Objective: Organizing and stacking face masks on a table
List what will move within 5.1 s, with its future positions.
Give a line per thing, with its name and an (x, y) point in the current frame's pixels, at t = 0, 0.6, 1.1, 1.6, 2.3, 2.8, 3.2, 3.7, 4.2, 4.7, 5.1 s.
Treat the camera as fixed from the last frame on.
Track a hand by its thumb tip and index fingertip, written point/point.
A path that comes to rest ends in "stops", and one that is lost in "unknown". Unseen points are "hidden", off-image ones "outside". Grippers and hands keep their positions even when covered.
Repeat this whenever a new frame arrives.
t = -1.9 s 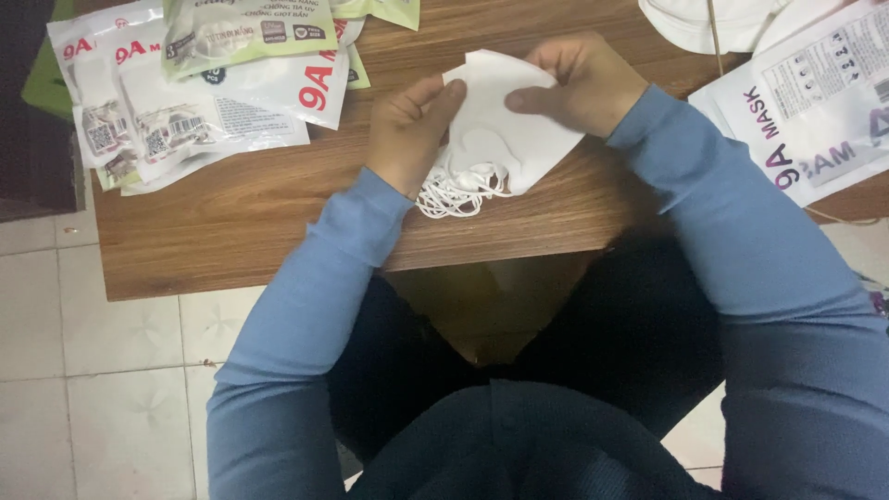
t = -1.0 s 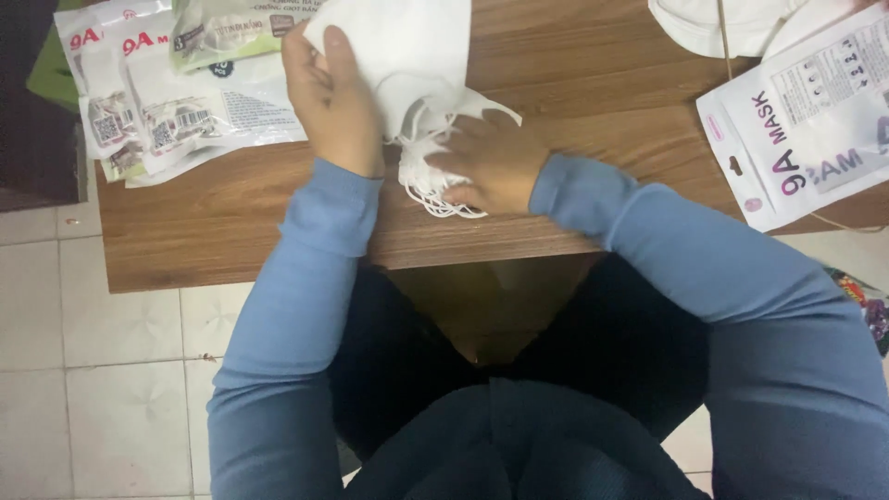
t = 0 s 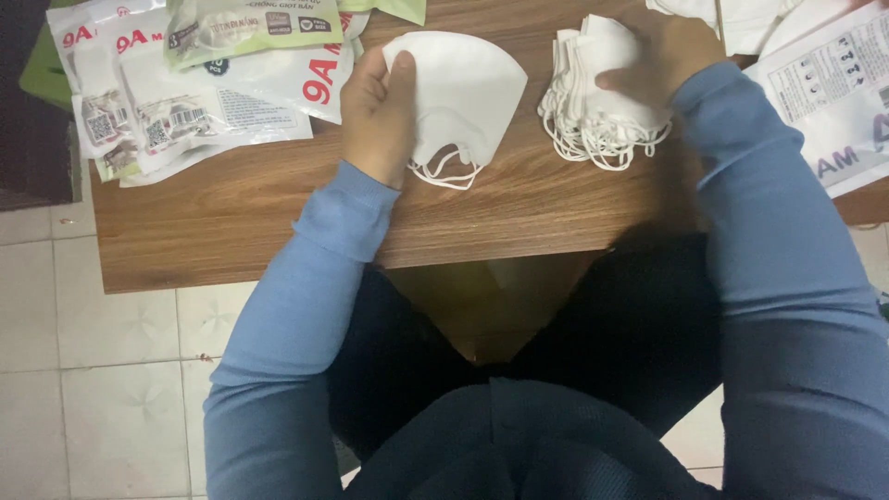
small stack of white face masks: (458, 97) (461, 104) (481, 129) (489, 122) (483, 120) (483, 122) (473, 117) (476, 134) (498, 142) (493, 136) (503, 129)
white folded face mask: (614, 72) (621, 69) (511, 128) (493, 120) (487, 117) (487, 119) (477, 115) (474, 126) hidden hidden hidden
white folded face mask: hidden hidden hidden hidden (610, 79) (614, 79) (622, 74) (539, 154) (525, 149) (507, 130) (506, 126)
left hand: (402, 62)/(415, 46) (419, 71)/(437, 67) (467, 92)/(483, 82) (456, 90)/(472, 79) (449, 86)/(462, 72) (449, 88)/(460, 72) (443, 86)/(453, 73) (470, 103)/(485, 91) (478, 111)/(490, 95) (460, 100)/(471, 81) (447, 71)/(447, 28)
right hand: (615, 82)/(610, 11) (628, 31)/outside (517, 85)/(526, 81) (568, 50)/(574, 42) (600, 85)/(625, 29) (600, 83)/(616, 59) (604, 56)/(631, 9) (515, 148)/(518, 83) (506, 127)/(504, 28) (513, 107)/(518, 98) (510, 105)/(516, 92)

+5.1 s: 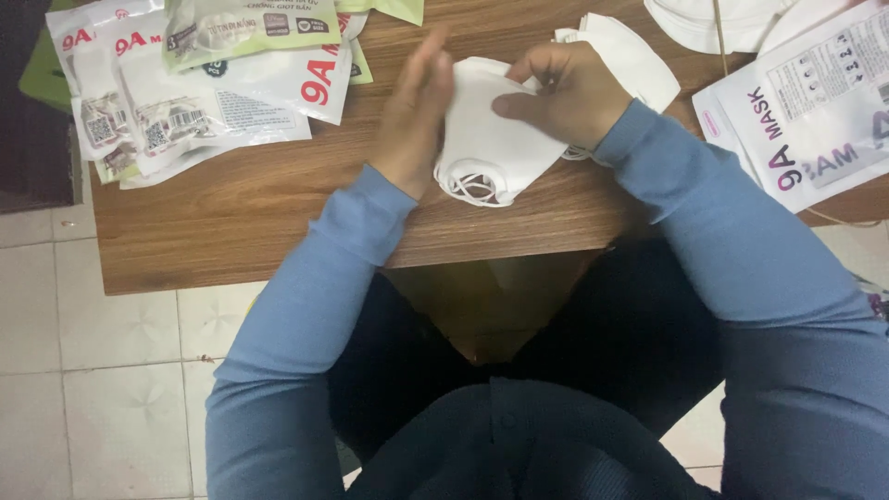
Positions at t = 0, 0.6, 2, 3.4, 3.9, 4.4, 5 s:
small stack of white face masks: (497, 128) (481, 113) (467, 115) (484, 117) (471, 115) (486, 131) (479, 117)
white folded face mask: (500, 125) (483, 110) (470, 112) hidden hidden hidden hidden
white folded face mask: hidden (606, 80) (606, 80) (490, 117) (477, 113) hidden hidden
white folded face mask: hidden hidden hidden (608, 80) (595, 90) (514, 132) (485, 114)
left hand: (440, 71)/(441, 27) (451, 102)/(469, 82) (454, 103)/(464, 86) (461, 96)/(466, 91) (450, 90)/(454, 87) (471, 102)/(484, 114) (455, 92)/(461, 96)
right hand: (504, 104)/(511, 91) (566, 36)/(562, 30) (605, 69)/(615, 46) (600, 77)/(611, 34) (589, 75)/(595, 36) (502, 123)/(513, 76) (585, 62)/(597, 9)

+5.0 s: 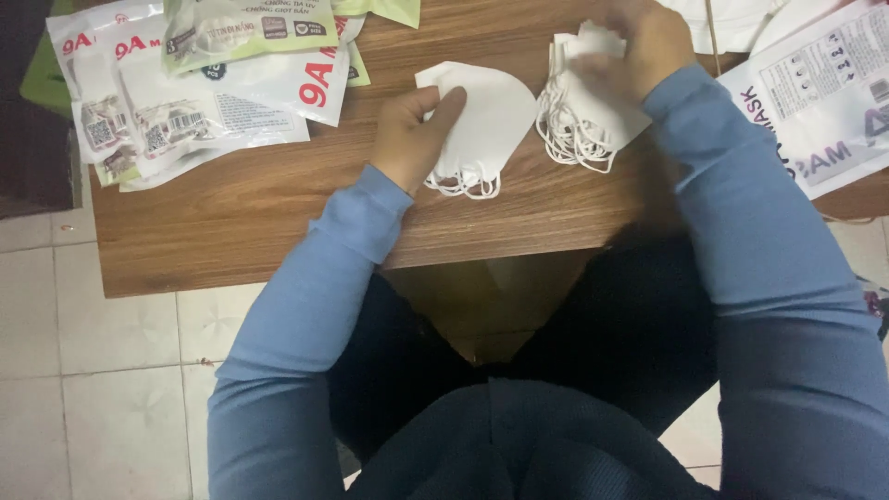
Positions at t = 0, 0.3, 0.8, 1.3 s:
white folded face mask: (606, 89) (602, 89) (583, 111) (516, 145)
left hand: (456, 98)/(463, 102) (457, 101)/(466, 101) (450, 97)/(456, 100) (469, 113)/(478, 120)
right hand: (585, 66)/(596, 14) (595, 89)/(609, 34) (585, 59)/(582, 46) (509, 101)/(511, 97)

